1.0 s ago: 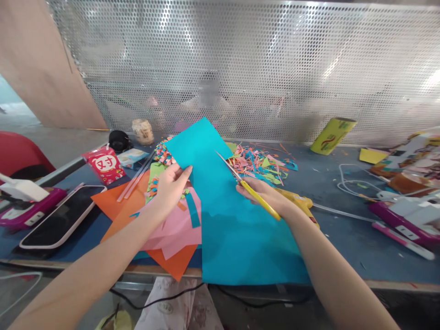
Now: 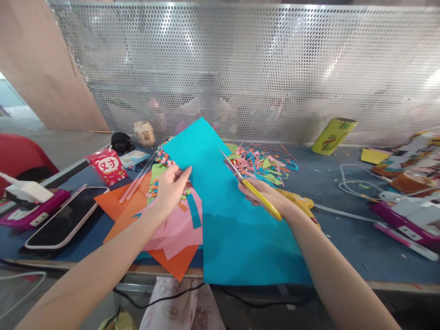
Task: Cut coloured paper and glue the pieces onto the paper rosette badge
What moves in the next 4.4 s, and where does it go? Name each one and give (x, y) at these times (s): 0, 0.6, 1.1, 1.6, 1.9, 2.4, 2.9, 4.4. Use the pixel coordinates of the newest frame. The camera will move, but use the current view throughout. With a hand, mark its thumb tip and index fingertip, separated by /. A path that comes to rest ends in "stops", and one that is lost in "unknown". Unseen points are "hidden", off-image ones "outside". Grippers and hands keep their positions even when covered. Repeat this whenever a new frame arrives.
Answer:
smaller teal paper sheet: (209, 169) (210, 171) (211, 172) (211, 173) (211, 172) (212, 174) (214, 177) (200, 224)
left hand: (193, 168)/(183, 180) (195, 169)/(191, 177) (195, 169)/(188, 179) (195, 170)/(190, 178) (197, 170)/(188, 180) (199, 173)/(189, 182) (206, 176)/(197, 184) (203, 202)/(189, 203)

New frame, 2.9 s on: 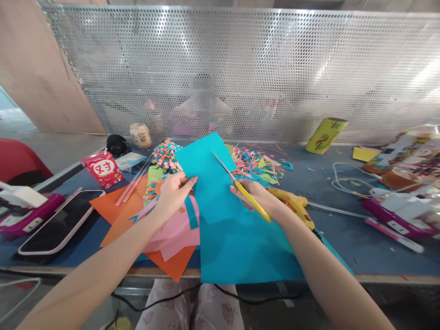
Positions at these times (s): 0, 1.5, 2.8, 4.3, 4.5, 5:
yellow-handled scissors: (239, 185) (239, 181) (247, 179) (233, 194) stops
smaller teal paper sheet: (210, 178) (196, 225) (199, 217) stops
teal paper strip: hidden hidden (219, 178) (190, 161) stops
left hand: (201, 177)/(193, 184) (200, 202)/(186, 204) (211, 161)/(208, 174) (197, 166)/(195, 176) stops
right hand: (226, 187)/(236, 194) (226, 182)/(233, 196) (227, 186)/(233, 180) (219, 198)/(229, 202) stops

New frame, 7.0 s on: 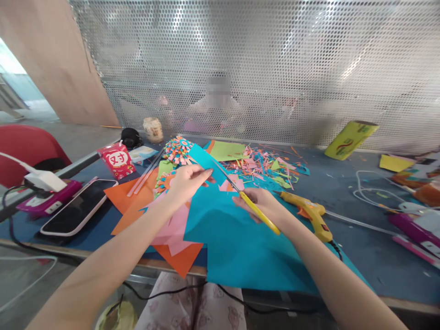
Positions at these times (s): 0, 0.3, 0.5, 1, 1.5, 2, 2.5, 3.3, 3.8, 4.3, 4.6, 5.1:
yellow-handled scissors: (243, 195) (244, 196) (243, 195) (242, 195) (243, 196) (240, 195) (241, 195) (252, 189) (255, 189) (269, 179) (259, 187) (271, 180)
teal paper strip: (208, 165) (210, 166) (212, 168) (215, 170) (219, 175) (221, 179) (225, 182) (218, 177) (221, 179) (224, 181) (216, 172) (226, 185)
left hand: (218, 170)/(212, 180) (221, 173)/(213, 181) (224, 175)/(214, 182) (222, 180)/(217, 186) (223, 182)/(221, 193) (228, 188)/(223, 198) (232, 196)/(225, 205) (226, 184)/(223, 189) (226, 185)/(219, 190) (225, 183)/(222, 190) (220, 173)/(213, 179) (227, 191)/(227, 194)
right hand: (229, 197)/(243, 206) (230, 197)/(242, 207) (229, 197)/(242, 207) (228, 198)/(241, 207) (228, 198)/(242, 206) (226, 199)/(239, 206) (224, 200)/(236, 205) (231, 195)/(238, 189) (234, 195)/(239, 187) (242, 189)/(247, 184) (238, 190)/(240, 183) (240, 188)/(249, 182)

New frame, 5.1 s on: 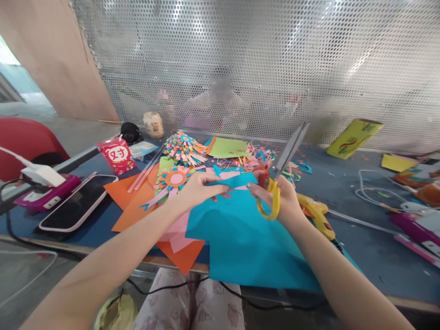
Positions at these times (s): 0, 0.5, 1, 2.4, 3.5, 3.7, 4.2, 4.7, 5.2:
yellow-handled scissors: (276, 178) (262, 190) (250, 190) (248, 194) stops
teal paper strip: (229, 182) (233, 193) (212, 159) (207, 156) (207, 156) (207, 157) (207, 157) (211, 160) (215, 163)
left hand: (230, 189)/(230, 191) (232, 197)/(229, 198) (212, 157)/(206, 165) (209, 154)/(203, 161) (208, 154)/(203, 160) (209, 155)/(203, 162) (209, 155)/(203, 163) (213, 158)/(205, 167) (216, 160)/(209, 167)
right hand: (244, 185)/(253, 180) (238, 194)/(243, 187) (236, 196)/(242, 198) (233, 201)/(245, 205) (232, 197)/(244, 207) stops

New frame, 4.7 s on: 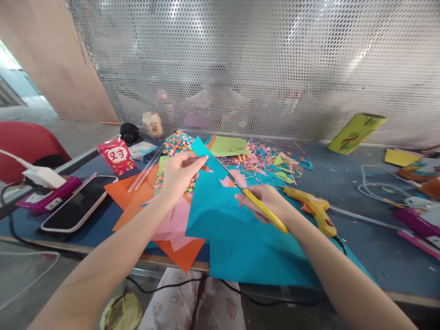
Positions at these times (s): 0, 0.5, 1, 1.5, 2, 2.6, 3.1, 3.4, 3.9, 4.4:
yellow-handled scissors: (246, 192) (245, 192) (244, 192) (244, 191) (245, 192) (246, 192) (245, 191) (245, 189) (255, 179) (262, 172)
teal paper strip: (210, 159) (213, 162) (215, 165) (217, 168) (219, 171) (222, 174) (225, 179) (226, 185) (228, 203) (235, 216)
left hand: (211, 156)/(204, 165) (214, 159)/(207, 166) (216, 162)/(209, 169) (219, 166)/(211, 171) (222, 169)/(215, 175) (226, 174)/(217, 181) (229, 179)/(222, 183) (231, 184)/(222, 188) (225, 199)/(215, 201) (227, 188)/(220, 186)
right hand: (231, 197)/(245, 206) (230, 196)/(242, 207) (230, 195)/(241, 205) (229, 195)/(240, 204) (229, 195)/(242, 203) (231, 197)/(242, 202) (236, 199)/(242, 201) (233, 197)/(242, 199) (239, 182)/(249, 190) (247, 171)/(252, 183)

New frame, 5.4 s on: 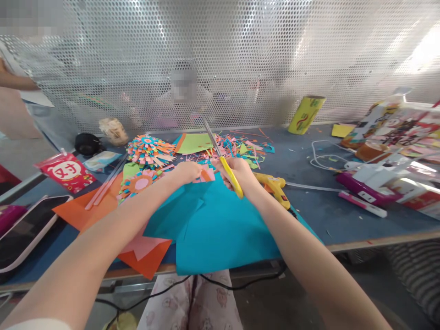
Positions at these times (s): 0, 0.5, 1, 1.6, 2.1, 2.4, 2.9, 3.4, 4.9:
yellow-handled scissors: (223, 159) (234, 152) (228, 156) (206, 177) (200, 185) (207, 178) (212, 172) (208, 177) (211, 178)
teal paper strip: (187, 208) (187, 208) (187, 208) (187, 208) (187, 208) (187, 208) (187, 208) (182, 211) (140, 170)
left hand: (200, 174)/(198, 177) (204, 144)/(205, 144) (196, 169)/(203, 168) (194, 177)/(200, 178) (204, 167)/(215, 162) (208, 158)/(214, 156) (197, 216)/(181, 209) (188, 207)/(183, 212) (165, 177)/(166, 187)
right hand: (209, 160)/(219, 172) (221, 149)/(228, 165) (216, 154)/(228, 168) (196, 180)/(207, 179) (190, 190)/(204, 180) (197, 180)/(206, 178) (198, 172)/(209, 179) (193, 180)/(205, 182) (196, 185)/(208, 185)

